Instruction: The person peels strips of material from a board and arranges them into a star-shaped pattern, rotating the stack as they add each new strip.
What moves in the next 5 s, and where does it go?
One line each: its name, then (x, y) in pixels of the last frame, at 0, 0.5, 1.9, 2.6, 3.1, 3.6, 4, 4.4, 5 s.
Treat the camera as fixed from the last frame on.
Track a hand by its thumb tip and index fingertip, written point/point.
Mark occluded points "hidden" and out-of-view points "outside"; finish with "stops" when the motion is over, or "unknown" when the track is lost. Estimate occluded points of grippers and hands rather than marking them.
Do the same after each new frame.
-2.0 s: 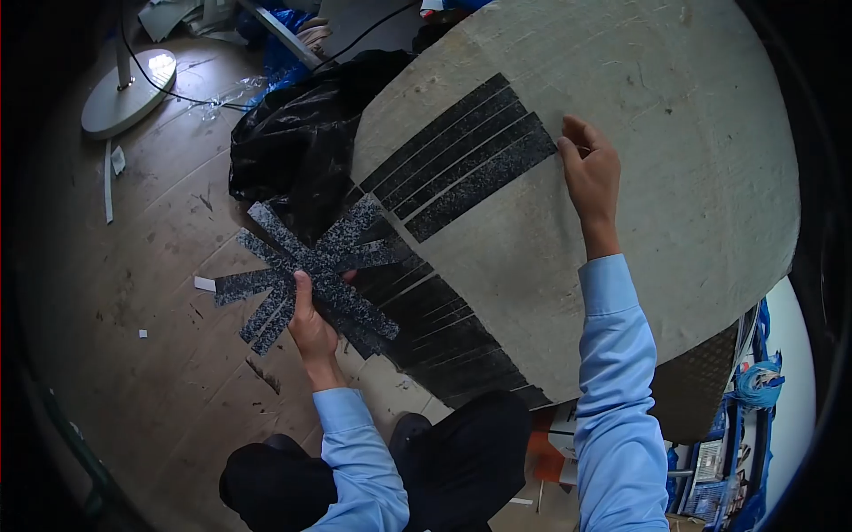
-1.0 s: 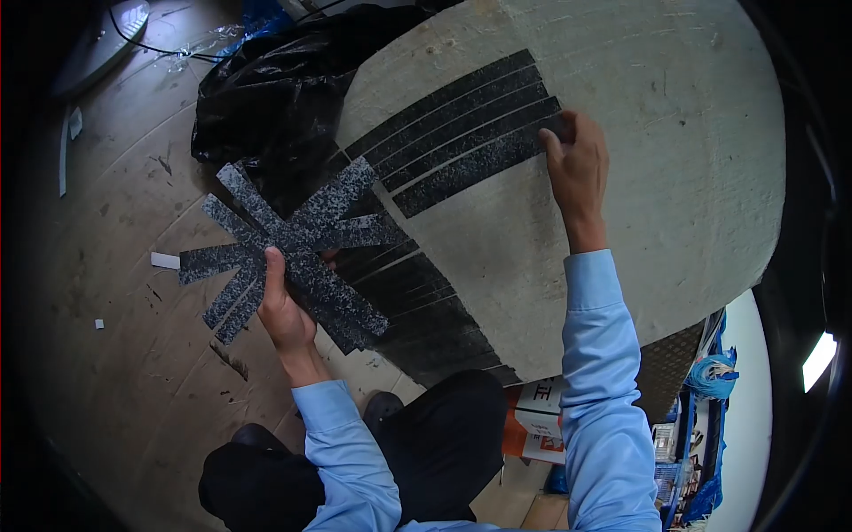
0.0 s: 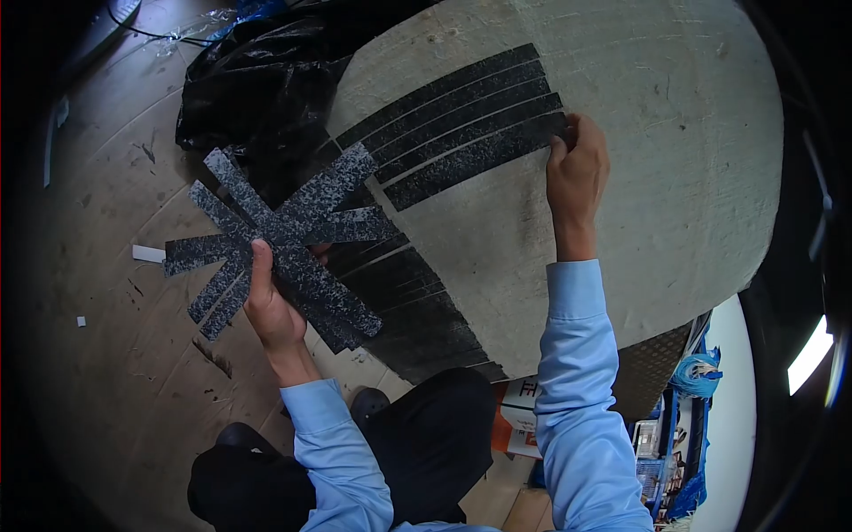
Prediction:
star-shaped stack of speckled strips: (274, 239) (274, 234) (407, 259) (392, 262) (442, 284) (268, 227) (330, 218) (328, 212) (332, 227)
wide speckled black strip: (473, 158) (476, 158) (479, 159) (392, 334) (428, 287) hidden hidden hidden hidden
left hand: (250, 242)/(291, 224) (252, 240)/(292, 223) (401, 257)/(418, 237) (397, 293)/(406, 299) (433, 341)/(430, 319) (258, 272)/(263, 242) (328, 273)/(356, 229) (329, 261)/(357, 222) (339, 274)/(358, 228)
right hand: (562, 140)/(568, 120) (565, 137)/(569, 124) (572, 143)/(584, 144) (532, 251)/(530, 248) (524, 239)/(515, 225) (547, 94)/(569, 74) (536, 91)/(561, 79) (538, 92)/(563, 82) (542, 93)/(557, 88)

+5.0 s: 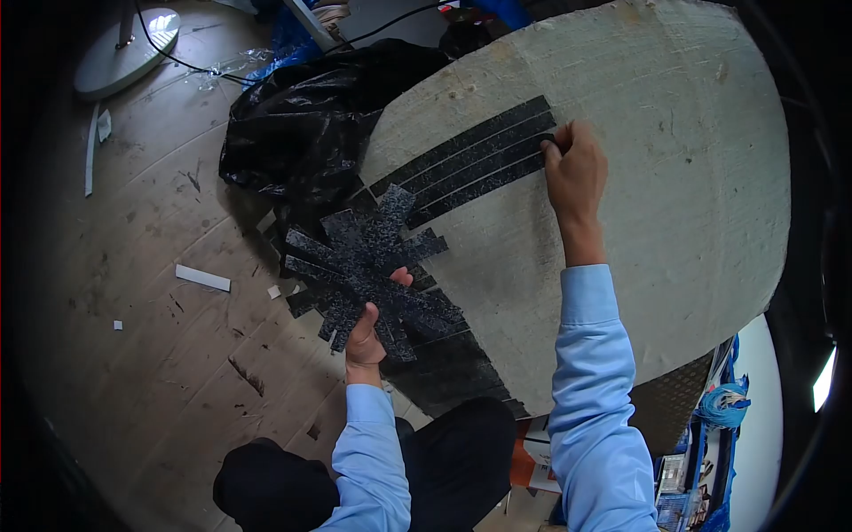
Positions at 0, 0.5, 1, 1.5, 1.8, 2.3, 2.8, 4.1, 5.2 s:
star-shaped stack of speckled strips: (366, 266) (441, 264) (442, 264) (417, 258) (416, 278) (397, 288) (248, 283) (286, 280) (288, 277)
pair of speckled black strips: (477, 176) (480, 181) (467, 197) (403, 186) (406, 278) (379, 284) hidden hidden hidden
left hand: (370, 307)/(389, 268) (440, 295)/(451, 282) (437, 306)/(446, 289) (415, 287)/(437, 275) (420, 306)/(430, 289) (397, 303)/(402, 296) (234, 303)/(259, 285) (267, 298)/(283, 281) (266, 292)/(288, 272)
right hand: (548, 145)/(562, 140) (547, 166)/(549, 156) (510, 186)/(517, 186) (593, 180)/(590, 167) (508, 282)/(511, 278) (490, 301)/(492, 293) (532, 144)/(536, 125) (525, 125)/(506, 100) (529, 128)/(521, 106)

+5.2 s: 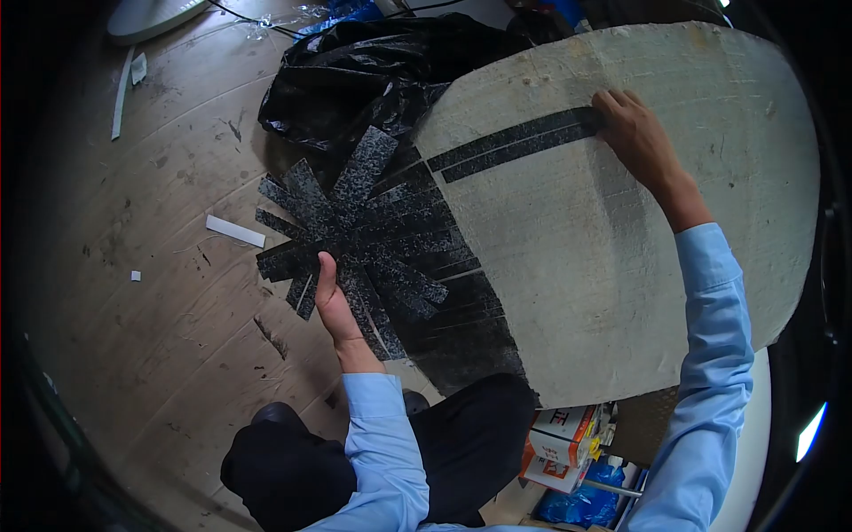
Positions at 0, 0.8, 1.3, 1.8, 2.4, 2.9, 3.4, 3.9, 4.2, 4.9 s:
star-shaped stack of speckled strips: (339, 239) (539, 246) (532, 235) (470, 250) (454, 244) hidden hidden hidden hidden hidden
pair of speckled black strips: (514, 142) (517, 142) (551, 218) (516, 201) (449, 226) hidden hidden hidden hidden hidden
left hand: (315, 253)/(340, 234) (540, 264)/(544, 259) (535, 253)/(541, 253) (465, 257)/(489, 267) (479, 267)/(484, 237) unknown
right hand: (603, 130)/(601, 108) (608, 125)/(621, 127) (650, 181)/(664, 188) (604, 308)/(602, 311) (524, 314)/(516, 318) (490, 254)/(476, 258) (330, 321)/(338, 317) (479, 371)/(465, 364) (474, 411)/(465, 408) (538, 410)/(541, 411)

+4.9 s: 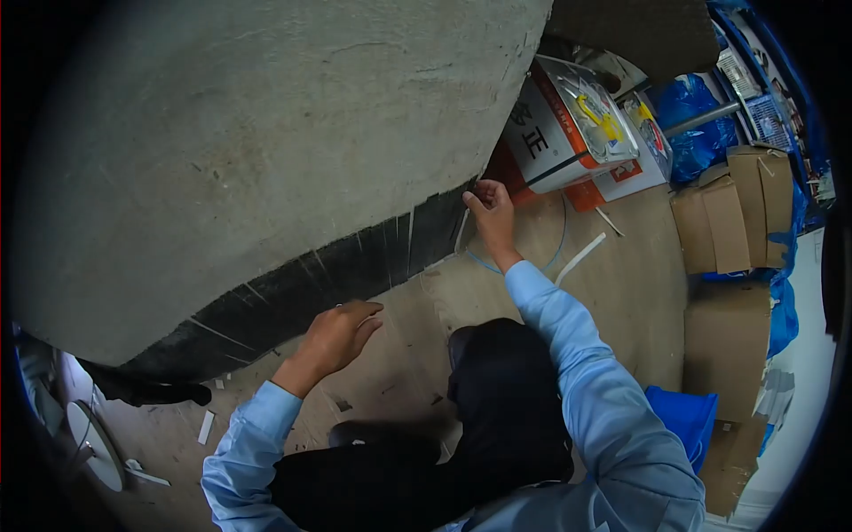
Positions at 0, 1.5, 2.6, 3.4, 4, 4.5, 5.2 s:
pair of narrow black strips: (455, 219) (470, 211) (454, 248) (393, 288) (396, 308) (408, 305) (423, 309)
left hand: (375, 319)/(377, 306) (432, 235)/(462, 185) (451, 279)/(441, 255) (387, 293)/(407, 253) (398, 314)/(415, 286) (398, 312)/(419, 286) (415, 322)/(419, 305)
right hand: (466, 195)/(477, 185) (448, 230)/(462, 223) (444, 288)/(446, 279) (470, 277)/(460, 242) (468, 296)/(460, 292) (489, 253)/(482, 257) (472, 283)/(467, 285)

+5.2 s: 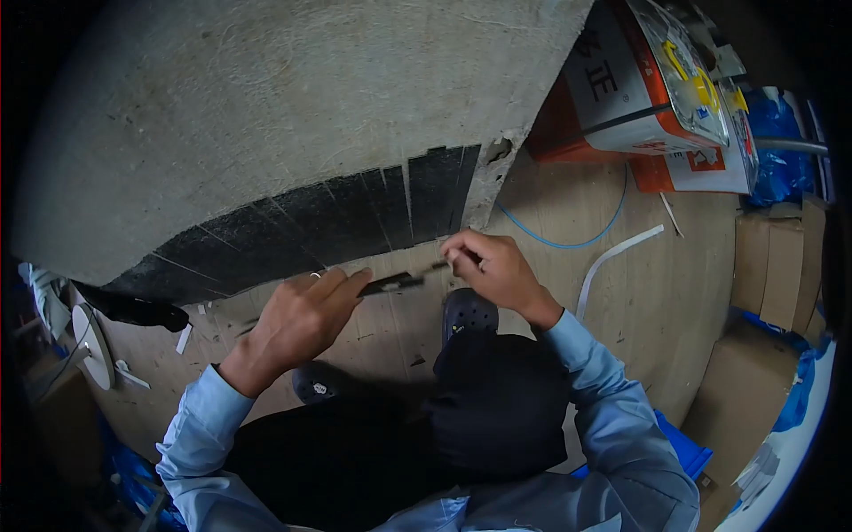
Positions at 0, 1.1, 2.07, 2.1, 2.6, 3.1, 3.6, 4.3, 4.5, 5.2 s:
pair of narrow black strips: (353, 291) (343, 261) (335, 245) (334, 244) (332, 239) (317, 222) (324, 225) (348, 263) (350, 264) (354, 272)
left hand: (353, 300)/(365, 278) (345, 285)/(340, 289) (335, 269)/(325, 270) (334, 268)/(324, 270) (331, 265)/(326, 262) (318, 241)/(317, 236) (320, 235)/(331, 220) (336, 272)/(349, 251) (335, 272)/(347, 251) (334, 275)/(349, 260)
right hand: (457, 259)/(450, 258) (527, 152)/(524, 144) (508, 173)/(497, 147) (511, 175)/(498, 147) (529, 140)/(514, 141) (543, 182)/(537, 181) (453, 187)/(484, 160) (430, 199)/(448, 193) (467, 242)/(474, 230) (427, 177)/(461, 161)

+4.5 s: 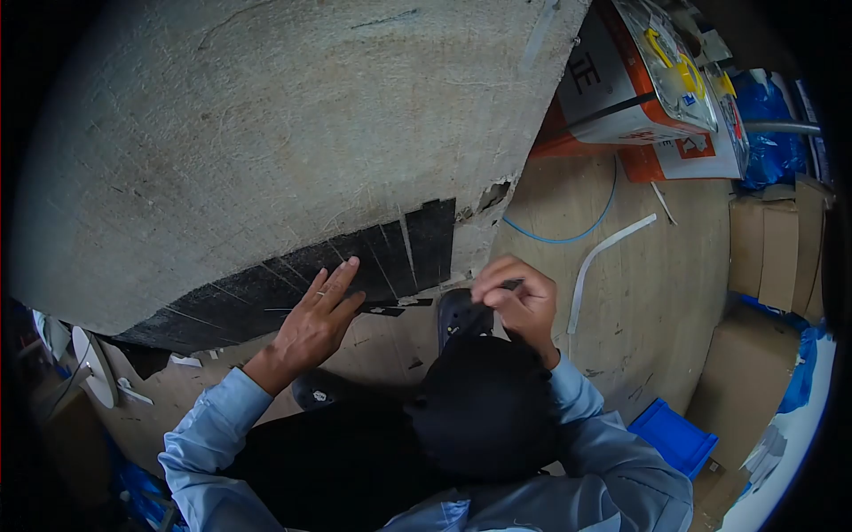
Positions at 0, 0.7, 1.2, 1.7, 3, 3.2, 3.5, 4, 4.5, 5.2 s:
pair of narrow black strips: (362, 307) (365, 311) (366, 315) (360, 314) (355, 316) (355, 315) (358, 316) (359, 317) (299, 295) (240, 239)
bunch of narrow black strips: (433, 245) (432, 242) (434, 245) (466, 313) (416, 249) (415, 247) (417, 245) (420, 251) (468, 274) (249, 317)
left hand: (349, 315)/(358, 296) (348, 316)/(360, 301) (348, 318)/(359, 302) (344, 319)/(355, 301) (340, 320)/(349, 304) (339, 319)/(348, 304) (341, 319)/(351, 306) (339, 317)/(351, 305) (308, 297)/(317, 304) (233, 244)/(261, 263)
right hand: (470, 289)/(475, 274) (426, 220)/(457, 203) (426, 221)/(458, 205) (444, 319)/(454, 306) (395, 242)/(412, 234) (403, 242)/(423, 230) (392, 236)/(423, 212) (400, 239)/(420, 232) (532, 208)/(527, 207) (230, 179)/(266, 195)

